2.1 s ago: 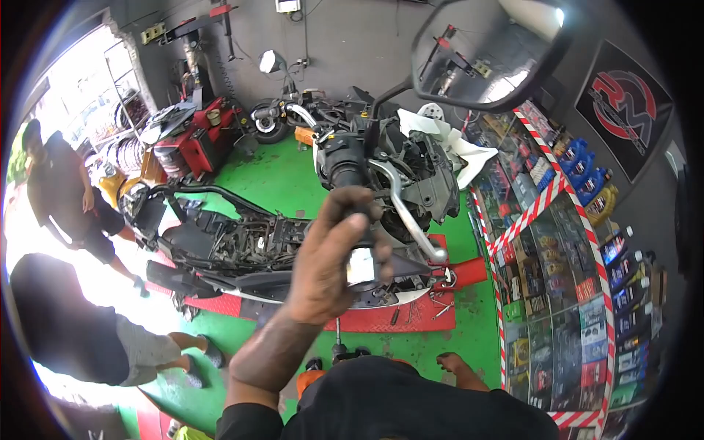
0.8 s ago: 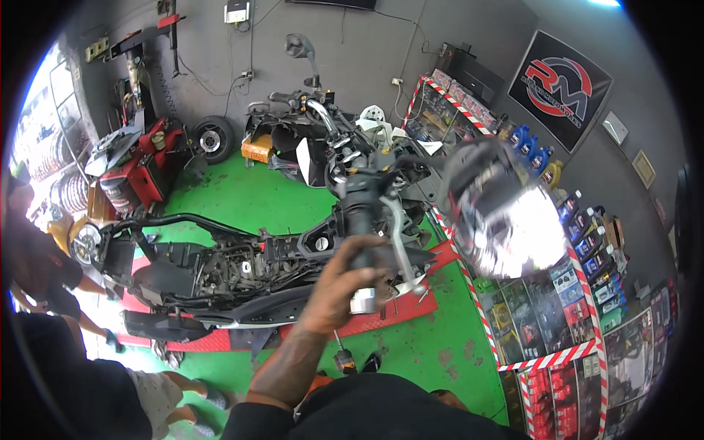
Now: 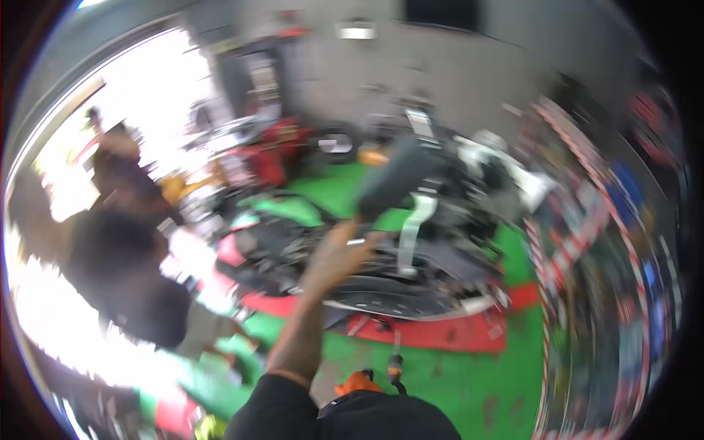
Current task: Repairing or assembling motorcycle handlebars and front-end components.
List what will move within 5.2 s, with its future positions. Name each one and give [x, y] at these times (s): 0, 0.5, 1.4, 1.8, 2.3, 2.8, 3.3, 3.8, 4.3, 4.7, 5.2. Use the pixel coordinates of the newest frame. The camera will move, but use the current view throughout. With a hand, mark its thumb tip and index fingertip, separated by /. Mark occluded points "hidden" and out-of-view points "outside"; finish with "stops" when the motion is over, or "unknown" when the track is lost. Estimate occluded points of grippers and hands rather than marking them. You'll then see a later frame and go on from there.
motorcycle handlebar with grips and mirrors: [427, 154] [392, 150] [409, 139] [413, 144] [416, 143] [382, 141] [385, 129] [385, 129] hidden hidden hidden
left hand: [354, 232]/[347, 213] [473, 187]/[464, 179] [385, 226]/[359, 211] [347, 276]/[333, 260] [392, 210]/[380, 192] [288, 217]/[283, 216] [363, 263]/[364, 249] [382, 404]/[370, 404] [439, 378]/[435, 379] [504, 324]/[500, 328] [571, 417]/[571, 416]
right hand: [451, 400]/[451, 402] [499, 405]/[496, 398] [492, 432]/[486, 432] [497, 423]/[495, 420] outside outside outside outside [501, 429]/[496, 432] outside unknown

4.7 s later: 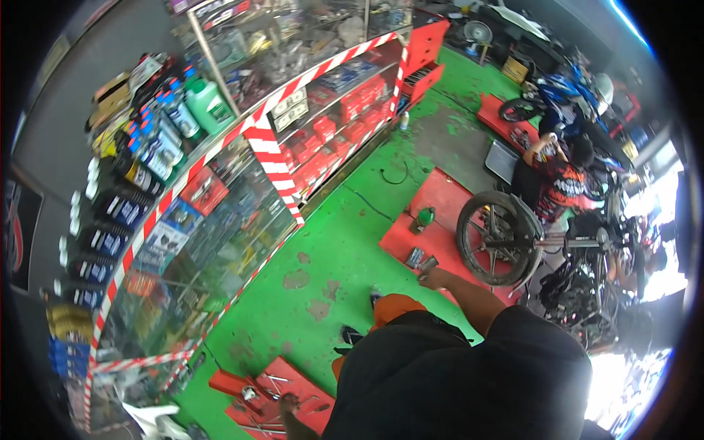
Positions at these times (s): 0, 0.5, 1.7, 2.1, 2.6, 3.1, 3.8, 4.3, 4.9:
left hand: [286, 389]/[292, 389] [305, 225]/[303, 221] [418, 101]/[417, 102] [438, 86]/[435, 88] [419, 69]/[421, 73] [424, 79]/[425, 86] [447, 68]/[448, 73] [435, 54]/[428, 55] [458, 66]/[453, 69]

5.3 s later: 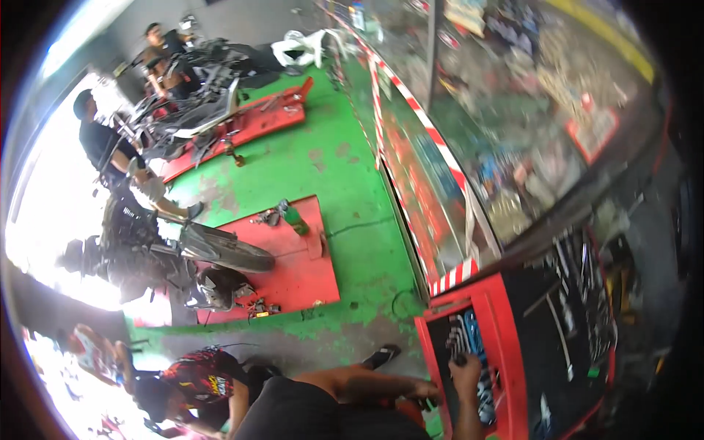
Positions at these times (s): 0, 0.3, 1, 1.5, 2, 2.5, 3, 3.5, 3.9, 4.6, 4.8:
motorcycle handlebar with grips and mirrors: [196, 60] [196, 60] [196, 60] [196, 60] [196, 60] [196, 60] [196, 60] [196, 60] [196, 60] [175, 55] [175, 55]
L-shaped metal socket wrench: [459, 359] [480, 352] [374, 208] [263, 160] [260, 117] [218, 117] [189, 105] [164, 103] [174, 69] [176, 61] [177, 62]
red drawer of wrenches with blue case: [456, 368] [454, 337] hidden hidden hidden hidden hidden hidden hidden hidden hidden
left hand: [439, 401]/[441, 404] [459, 381]/[460, 381] [364, 218]/[370, 212] [264, 161]/[268, 161] [261, 117]/[260, 118] [220, 114]/[220, 118] [191, 102]/[191, 105] [165, 101]/[166, 103] [172, 70]/[173, 70] [176, 62]/[175, 59] [176, 62]/[177, 61]
right hand: [451, 362]/[455, 361] [476, 354]/[478, 347] [369, 215]/[371, 207] [350, 139]/[351, 136] [313, 110]/[314, 115] [317, 118]/[322, 120] [253, 115]/[256, 118] [184, 73]/[183, 73] [171, 64]/[174, 62] [162, 76]/[168, 69] [162, 76]/[167, 71]

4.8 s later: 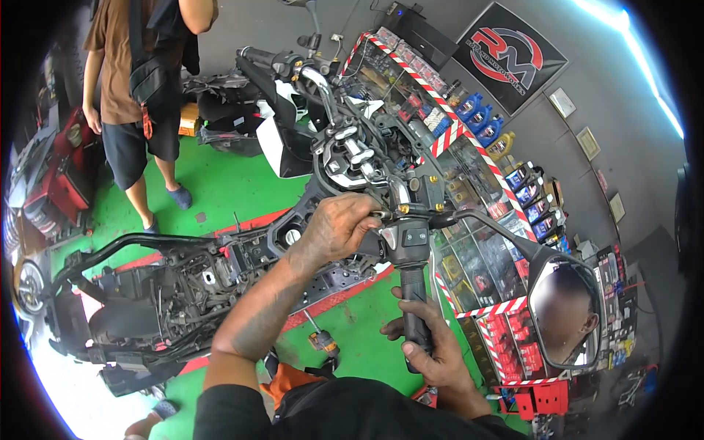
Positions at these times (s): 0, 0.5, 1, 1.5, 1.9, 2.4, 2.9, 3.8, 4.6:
L-shaped metal socket wrench: [375, 214] [367, 210] [377, 204] [376, 199] [360, 208] [368, 161] [358, 209] [336, 189] [356, 200]
left hand: [381, 222]/[377, 209] [366, 215]/[367, 227] [380, 212]/[385, 197] [383, 205]/[376, 209] [347, 213]/[348, 206] [362, 213]/[376, 203] [359, 218]/[356, 208] [303, 175]/[320, 168] [342, 201]/[345, 189]
right hand: [403, 344]/[404, 302] [397, 346]/[386, 317] [398, 346]/[388, 319] [393, 343]/[384, 317] [393, 343]/[382, 321] [399, 342]/[390, 322] [421, 337]/[422, 303] [417, 213]/[405, 194] [409, 204]/[397, 196]

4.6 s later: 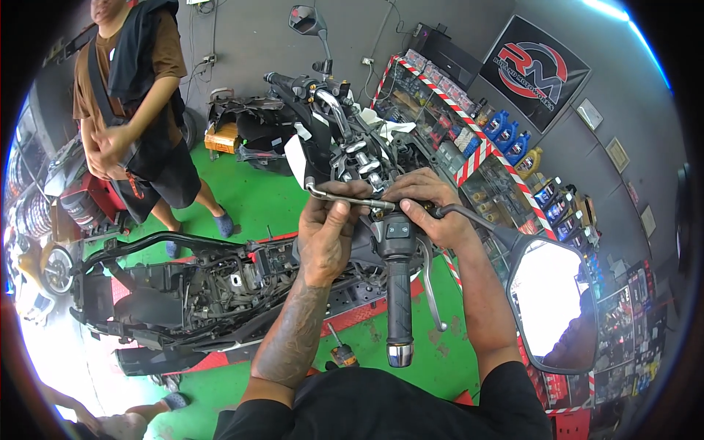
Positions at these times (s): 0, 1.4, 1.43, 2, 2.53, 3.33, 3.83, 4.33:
left hand: [334, 199]/[338, 190] [367, 201]/[364, 181] [368, 201]/[364, 179] [367, 199]/[364, 176] [362, 197]/[356, 177] [363, 197]/[355, 185] [356, 199]/[355, 191] [358, 201]/[357, 187]

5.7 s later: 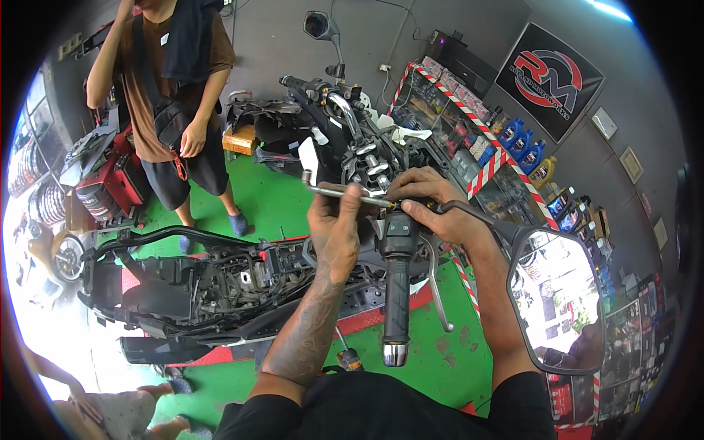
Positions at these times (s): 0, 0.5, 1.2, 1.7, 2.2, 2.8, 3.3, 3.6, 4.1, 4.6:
L-shaped metal socket wrench: [343, 195] [340, 159] [442, 146] [357, 110] [284, 124] [346, 185] [378, 188] stops
left hand: [347, 186]/[349, 193] [324, 179]/[319, 168] [383, 186]/[365, 186] [415, 201]/[453, 142] [269, 166]/[259, 174] [383, 209]/[377, 199] [389, 198]/[377, 191] [390, 194]/[376, 200] stops
right hand: [405, 211]/[393, 201] [405, 208]/[392, 202] [405, 206]/[393, 197] [403, 203]/[389, 194] [402, 204]/[389, 195] [401, 206]/[390, 199] [404, 203]/[393, 192] [406, 203]/[398, 189] [404, 202]/[396, 183] [406, 205]/[397, 192]

